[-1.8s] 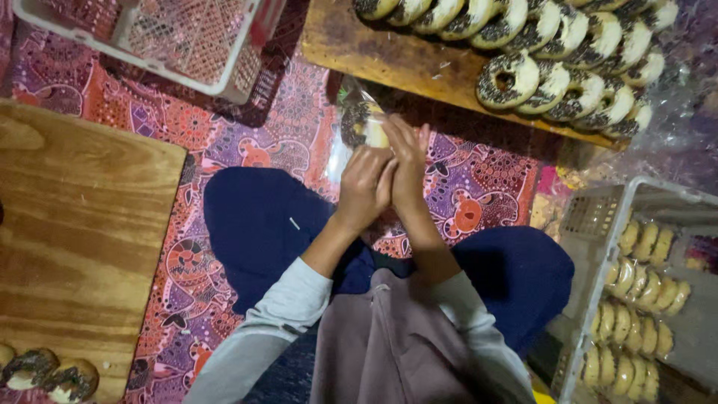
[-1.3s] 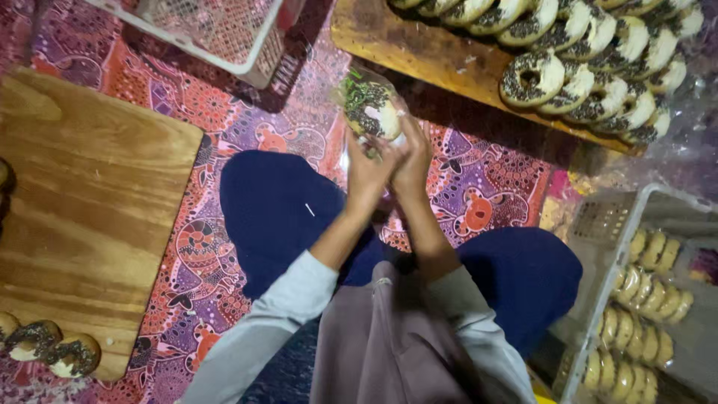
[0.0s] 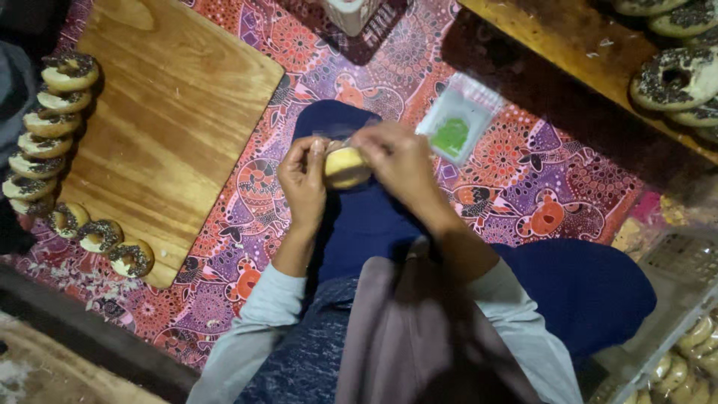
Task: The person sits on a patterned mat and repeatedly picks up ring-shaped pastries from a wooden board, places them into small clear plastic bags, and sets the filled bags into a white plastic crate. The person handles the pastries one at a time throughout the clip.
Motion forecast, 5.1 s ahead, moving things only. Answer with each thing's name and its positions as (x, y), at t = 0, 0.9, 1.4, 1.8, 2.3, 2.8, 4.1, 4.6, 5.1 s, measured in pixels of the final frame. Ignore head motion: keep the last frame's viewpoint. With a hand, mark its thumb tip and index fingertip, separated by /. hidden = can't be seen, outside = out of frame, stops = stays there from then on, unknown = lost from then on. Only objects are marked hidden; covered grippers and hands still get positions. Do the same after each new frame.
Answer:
chocolate sprinkle and cream donut: (347, 167) (333, 163) (355, 183) (357, 160) (458, 143) (530, 151) stops
clear plastic bag with green label: (344, 159) (334, 150) (356, 177) (357, 160) (457, 143) (530, 151) stops
chocolate sprinkle and cream donut: hidden hidden hidden hidden hidden hidden outside outside (543, 31)
clear plastic bag with green label: hidden hidden hidden hidden hidden (465, 119) outside outside (497, 29)
left hand: (318, 142)/(326, 144) (305, 142)/(311, 131) (320, 149)/(340, 151) (322, 158)/(322, 173) (436, 144)/(434, 140) (467, 121)/(473, 118) outside outside (484, 94)/(473, 78)
right hand: (366, 129)/(365, 119) (404, 104)/(409, 93) (371, 152)/(358, 151) (385, 153)/(391, 167) (474, 145)/(473, 137) (503, 115)/(532, 104) outside (471, 52)/outside (474, 68)/(549, 9)

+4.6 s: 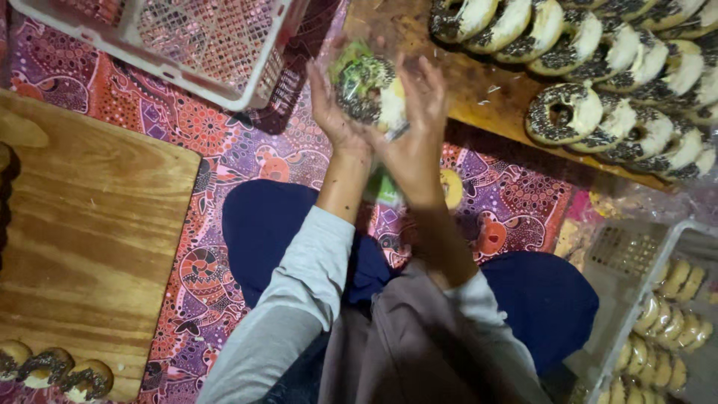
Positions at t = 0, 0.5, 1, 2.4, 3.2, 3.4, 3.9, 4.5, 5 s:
chocolate sprinkle and cream donut: (450, 189) (450, 189) (450, 189) (450, 189) (476, 202) (602, 240) (711, 278) outside outside
clear plastic bag with green label: (450, 189) (450, 189) (450, 189) (450, 189) (476, 202) (602, 240) (711, 278) outside outside
chocolate sprinkle and cream donut: (371, 95) (376, 114) (322, 270) (287, 247) (470, 178) (595, 226) hidden hidden hidden
clear plastic bag with green label: (366, 85) (375, 116) (321, 258) (287, 245) (470, 178) (597, 227) hidden hidden hidden
clear plastic bag with green label: hidden hidden hidden hidden hidden hidden (381, 147) (443, 172) (465, 154)
left hand: (304, 71)/(340, 37) (382, 171)/(369, 159) (296, 244)/(303, 238) (258, 267)/(262, 278) (457, 182)/(451, 180) (490, 194)/(488, 180) (372, 138)/(369, 133) (441, 179)/(452, 159) (446, 156)/(448, 134)
right hand: (363, 132)/(405, 70) (370, 145)/(414, 96) (328, 267)/(334, 258) (313, 239)/(321, 245) (477, 189)/(473, 177) (601, 234)/(600, 218) (716, 279)/outside (467, 172)/(480, 148) (457, 151)/(464, 119)

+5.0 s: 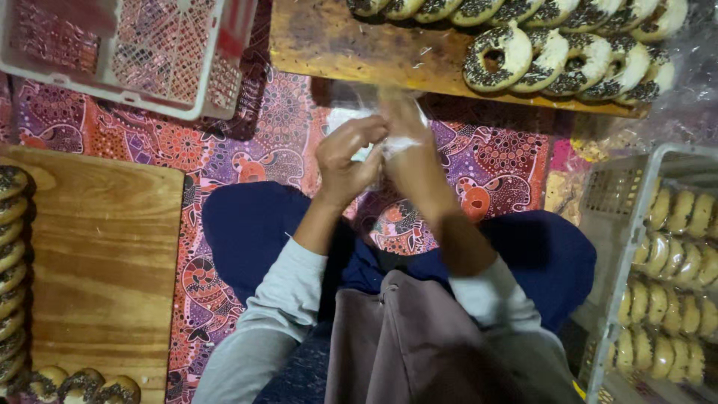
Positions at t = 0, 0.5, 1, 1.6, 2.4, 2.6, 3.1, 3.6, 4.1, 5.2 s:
chocolate sprinkle and cream donut: (368, 6) outside (326, 65) (299, 87) (251, 275) (257, 266) (272, 266) (276, 224) (397, 189) hidden
clear plastic bag with green label: (387, 129) (304, 38) (307, 53) (298, 89) (245, 271) (253, 257) (269, 260) (277, 226) (396, 189) hidden
clear plastic bag with green label: hidden hidden hidden hidden hidden hidden hidden hidden (362, 160) (367, 118)
left hand: (372, 134)/(361, 112) (256, 35)/(269, 31) (251, 48)/(277, 25) (339, 145)/(335, 125) (231, 245)/(235, 236) (227, 251)/(232, 243) (221, 245)/(242, 236) (263, 239)/(259, 252) (355, 157)/(357, 147) (358, 121)/(358, 116)
right hand: (382, 128)/(377, 95) (370, 27)/outside (330, 104)/(347, 39) (336, 107)/(326, 65) (232, 253)/(213, 242) (282, 208)/(273, 190) (284, 233)/(271, 236) (314, 216)/(317, 215) (405, 165)/(412, 157) (377, 141)/(374, 116)

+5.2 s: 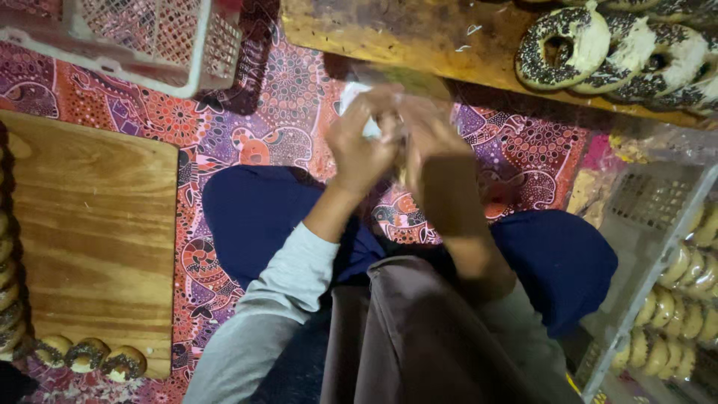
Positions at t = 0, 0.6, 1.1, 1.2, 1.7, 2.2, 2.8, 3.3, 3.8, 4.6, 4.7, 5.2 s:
chocolate sprinkle and cream donut: hidden outside (353, 41) (362, 49) (306, 116) (241, 284) (261, 250) (254, 246) (361, 193) (416, 177) stops
clear plastic bag with green label: (402, 103) (334, 13) (345, 30) (360, 42) (309, 116) (242, 271) (260, 241) (254, 243) (361, 193) (416, 177) stops
clear plastic bag with green label: hidden hidden hidden hidden hidden hidden hidden hidden hidden (369, 131) (367, 141) (412, 137)
left hand: (391, 106)/(393, 100) (309, 10)/outside (300, 25)/outside (350, 51)/(345, 18) (346, 188)/(340, 158) (223, 241)/(227, 231) (242, 267)/(233, 254) (226, 246)/(234, 247) (329, 208)/(325, 206) (368, 124)/(337, 80) (362, 118)/(344, 72) (386, 115)/(378, 114)
right hand: (411, 130)/(410, 101) (432, 11)/outside (363, 95)/(398, 24) (362, 80)/(402, 12) (334, 151)/(341, 87) (241, 262)/(237, 253) (301, 249)/(290, 218) (280, 219)/(277, 223) (377, 177)/(379, 166) (386, 136)/(385, 131) (387, 143)/(383, 140) (443, 121)/(443, 112)

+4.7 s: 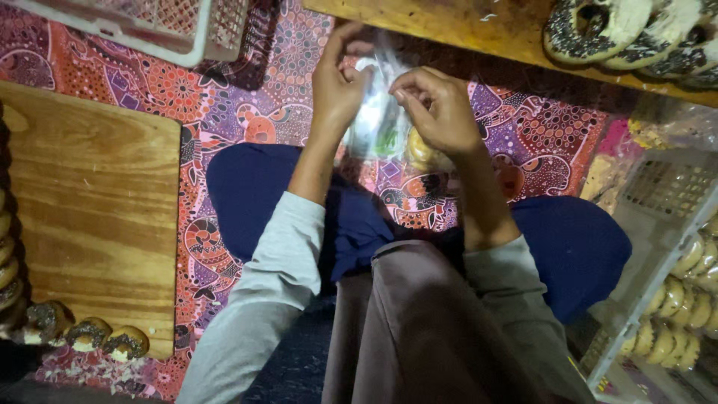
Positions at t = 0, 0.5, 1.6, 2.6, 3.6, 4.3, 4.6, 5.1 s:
chocolate sprinkle and cream donut: hidden hidden outside outside (218, 259) (205, 262) (246, 234) (219, 227)
clear plastic bag with green label: (379, 95) (434, 86) outside outside (198, 252) (189, 261) (242, 232) (216, 227)
left hand: (374, 70)/(357, 15) (402, 65)/(394, 63) outside (428, 91)/(368, 39) (210, 211)/(218, 202) (207, 219)/(212, 209) (196, 229)/(198, 208) (233, 229)/(236, 243)
right hand: (401, 96)/(397, 93) (467, 67)/(467, 57) (462, 23)/outside (392, 48)/outside (237, 228)/(235, 220) (297, 159)/(285, 134) (277, 215)/(268, 189) (280, 196)/(295, 204)

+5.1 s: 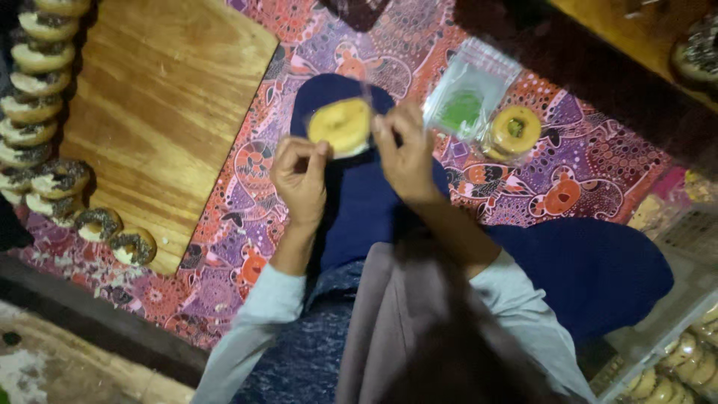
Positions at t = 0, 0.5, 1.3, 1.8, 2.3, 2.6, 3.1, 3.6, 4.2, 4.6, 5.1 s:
chocolate sprinkle and cream donut: (340, 127) (491, 113) (538, 121) stops
clear plastic bag with green label: (341, 123) (488, 112) (538, 121) stops
chocolate sprinkle and cream donut: (698, 61) (698, 61) (698, 61) (698, 61) (703, 25) (600, 83) (574, 31) (493, 53) (356, 174) (374, 180) hidden
clear plastic bag with green label: hidden hidden (498, 71) (572, 31) (575, 6) (574, 3) (602, 22) (518, 52) (363, 158) (375, 176) hidden
left hand: (323, 147)/(319, 162) (451, 99)/(443, 90) (494, 32)/outside (560, 57)/outside outside outside (579, 106)/(528, 40) (519, 148)/(535, 96) (333, 132)/(340, 130) (357, 149)/(362, 147) (366, 151)/(370, 142)
right hand: (380, 126)/(390, 140) (509, 109)/(506, 100) (511, 55)/(509, 47) (551, 82)/(599, 28) (698, 60)/outside (617, 97)/(688, 56) (583, 51)/(666, 7) (510, 92)/(541, 42) (356, 159)/(364, 156) (380, 110)/(373, 81) (383, 144)/(378, 116)

